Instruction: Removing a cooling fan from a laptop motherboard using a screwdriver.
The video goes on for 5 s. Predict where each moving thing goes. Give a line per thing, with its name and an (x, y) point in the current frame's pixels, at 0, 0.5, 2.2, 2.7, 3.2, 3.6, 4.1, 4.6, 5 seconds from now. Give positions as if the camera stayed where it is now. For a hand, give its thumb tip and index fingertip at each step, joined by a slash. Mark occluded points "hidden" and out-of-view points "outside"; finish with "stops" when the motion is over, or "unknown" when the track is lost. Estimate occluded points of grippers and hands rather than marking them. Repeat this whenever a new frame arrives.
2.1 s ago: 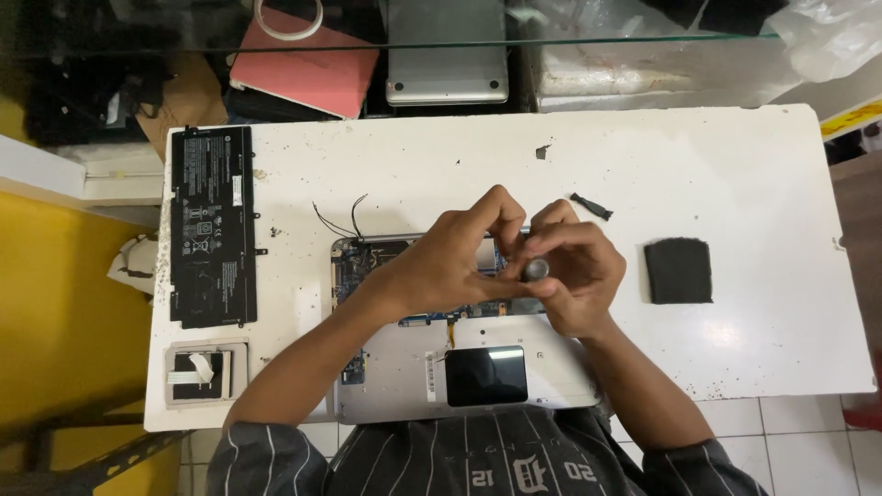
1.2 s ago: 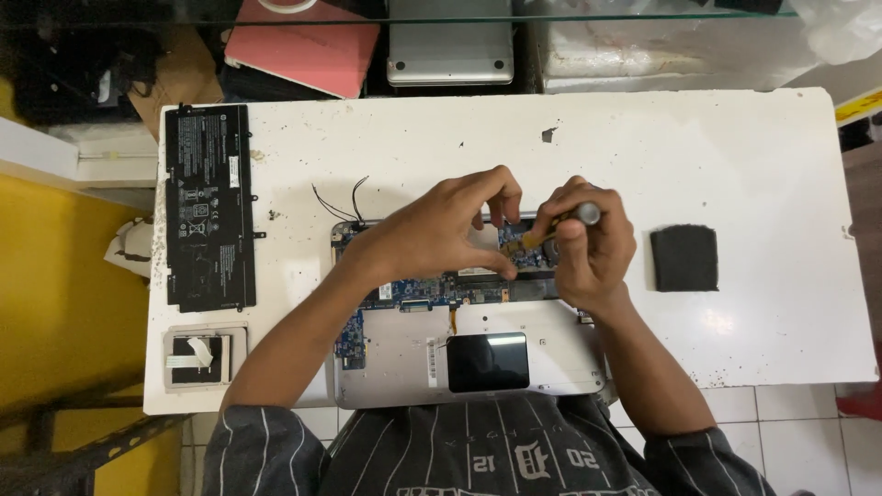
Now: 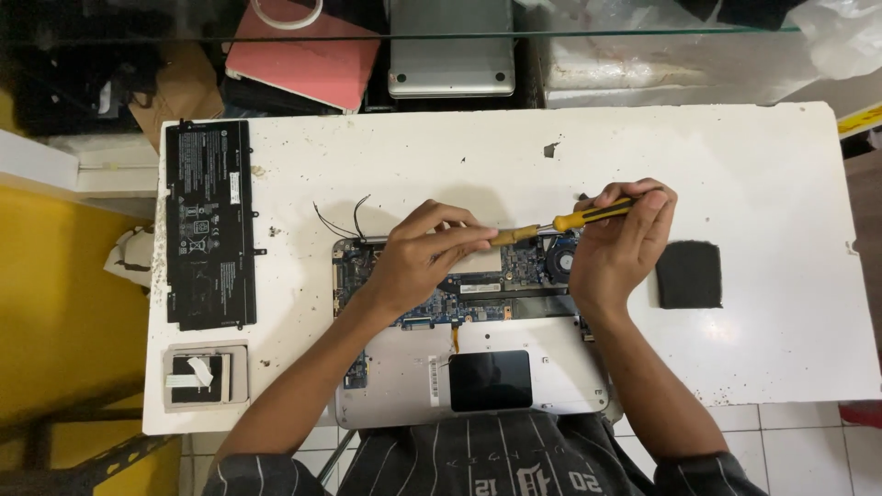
yellow and black screwdriver: (576, 219) (567, 227) (522, 228) (521, 221) (531, 223) (527, 220) (566, 228) (589, 265) (569, 278)
left hand: (481, 244)/(492, 232) (496, 259)/(507, 244) (464, 235)/(475, 227) (462, 227)/(475, 219) (475, 232)/(487, 224) (471, 239)/(481, 230) (502, 264)/(511, 238) (508, 319)/(518, 285) (507, 312)/(512, 299)

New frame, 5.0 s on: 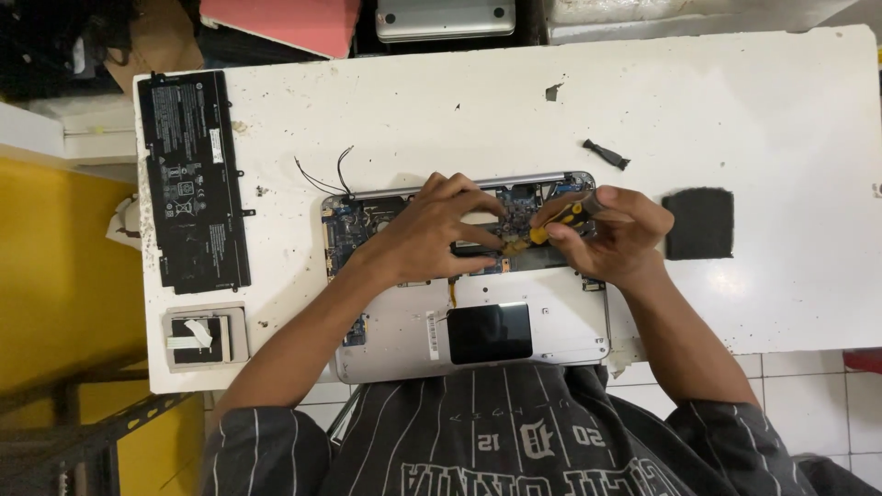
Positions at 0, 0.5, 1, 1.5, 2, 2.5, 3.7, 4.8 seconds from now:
yellow and black screwdriver: (554, 225) (551, 226) (541, 245) (530, 257) (524, 250) (535, 261) (534, 257) (543, 246)
right hand: (557, 225)/(610, 196) (556, 227)/(607, 202) (565, 245)/(582, 229) (577, 254)/(545, 245) (582, 231)/(548, 239) (586, 245)/(533, 274) (587, 251)/(543, 249) (582, 252)/(564, 238)

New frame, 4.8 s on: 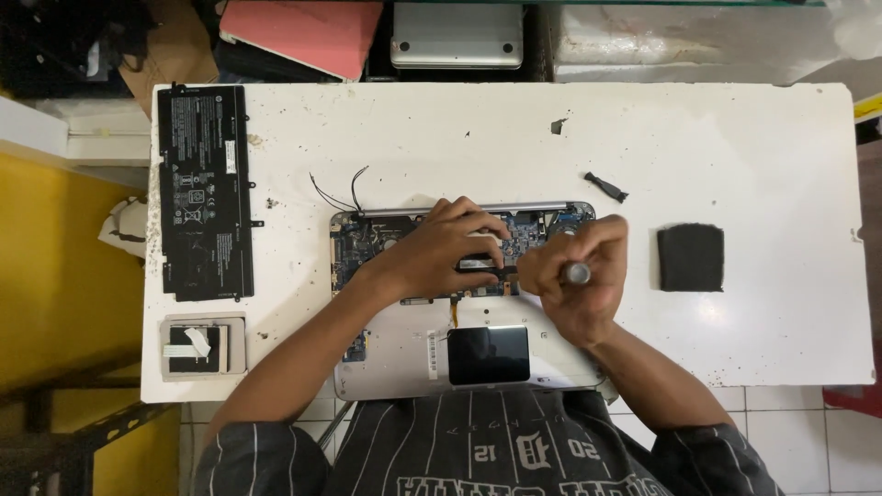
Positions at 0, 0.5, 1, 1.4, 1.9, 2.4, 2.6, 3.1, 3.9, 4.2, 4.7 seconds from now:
yellow and black screwdriver: (554, 274) (552, 287) (549, 288) (550, 288) (546, 291) (549, 295) (547, 288) (549, 294) stops
right hand: (592, 283)/(573, 268) (580, 289)/(557, 279) (599, 290)/(548, 283) (586, 296)/(563, 283) (595, 282)/(553, 291) (598, 284)/(541, 297) (587, 292)/(565, 278) (595, 299)/(559, 287) (586, 312)/(572, 284) (589, 311)/(563, 293) (588, 301)/(554, 298)

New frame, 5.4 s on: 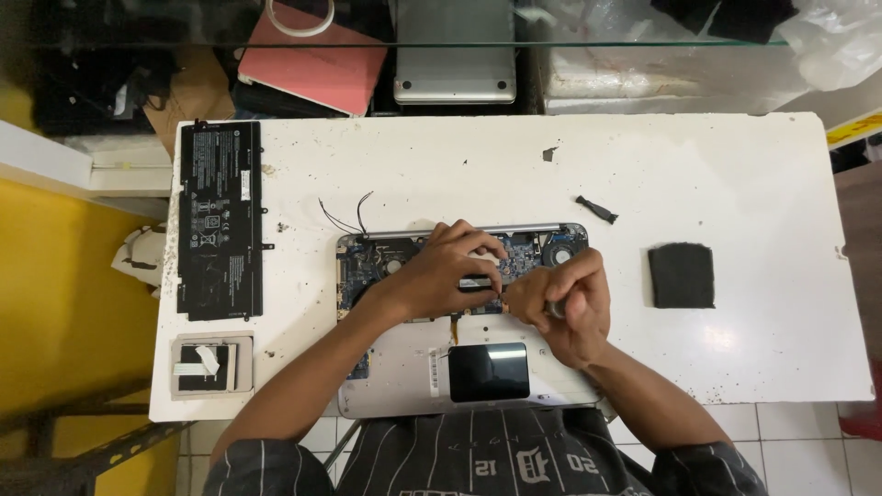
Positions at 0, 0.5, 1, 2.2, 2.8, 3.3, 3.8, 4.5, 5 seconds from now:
right hand: (587, 299)/(557, 294) (584, 296)/(536, 322) (580, 298)/(544, 315) (582, 311)/(556, 292) (595, 291)/(549, 300) (596, 292)/(547, 314) (592, 300)/(549, 300) (586, 317)/(550, 292) (593, 296)/(565, 284)

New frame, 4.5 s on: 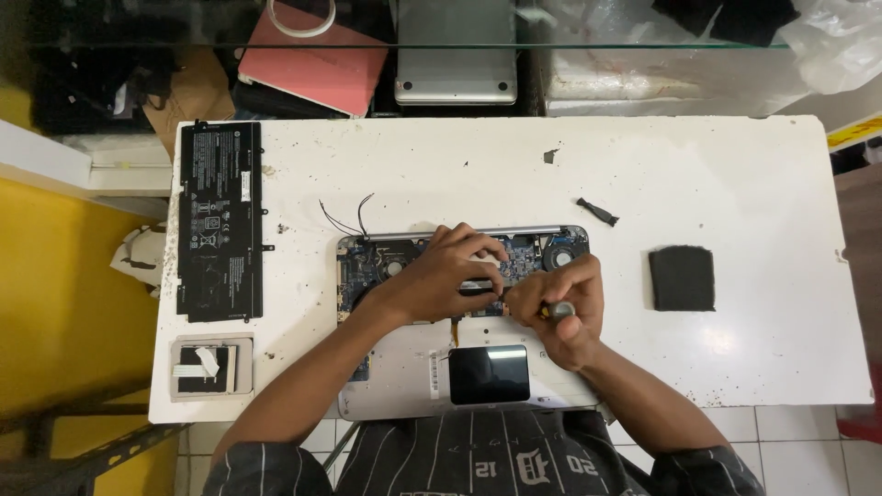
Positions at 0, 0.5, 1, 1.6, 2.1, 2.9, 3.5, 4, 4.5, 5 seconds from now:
left hand: (497, 300)/(494, 296) (499, 299)/(493, 296) (496, 299)/(493, 297) (497, 298)/(496, 295) (498, 297)/(497, 294) (497, 298)/(499, 292) (517, 309)/(519, 299) (517, 305)/(514, 299) (515, 304)/(508, 301) (514, 303)/(512, 295)
right hand: (586, 322)/(550, 296) (594, 301)/(565, 288) (600, 296)/(560, 288) (609, 308)/(576, 290) (609, 309)/(587, 289) (590, 322)/(555, 299) (572, 325)/(557, 298) (578, 309)/(560, 289) (570, 313)/(555, 291) (573, 302)/(544, 283)

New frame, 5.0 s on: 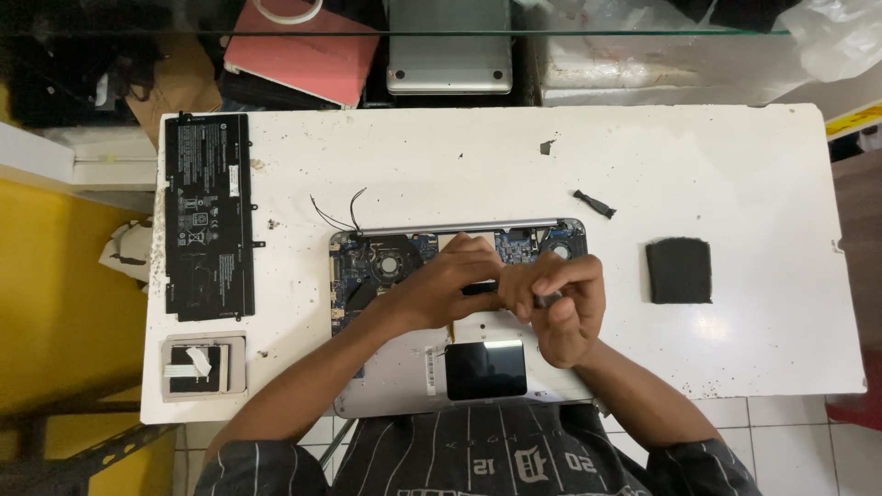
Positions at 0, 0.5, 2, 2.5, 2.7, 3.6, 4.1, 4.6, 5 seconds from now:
left hand: (510, 301)/(508, 293) (514, 305)/(509, 299) (539, 343)/(566, 293) (558, 321)/(561, 292) (561, 325)/(555, 289) (551, 327)/(535, 275) (549, 346)/(537, 275) (551, 336)/(534, 286) (547, 334)/(533, 283)
right hand: (570, 302)/(540, 283) (568, 299)/(536, 296) (570, 310)/(541, 301) (570, 310)/(551, 268) (565, 307)/(563, 270) (576, 292)/(545, 291) (587, 302)/(545, 300) (579, 307)/(554, 296) (588, 312)/(545, 302)

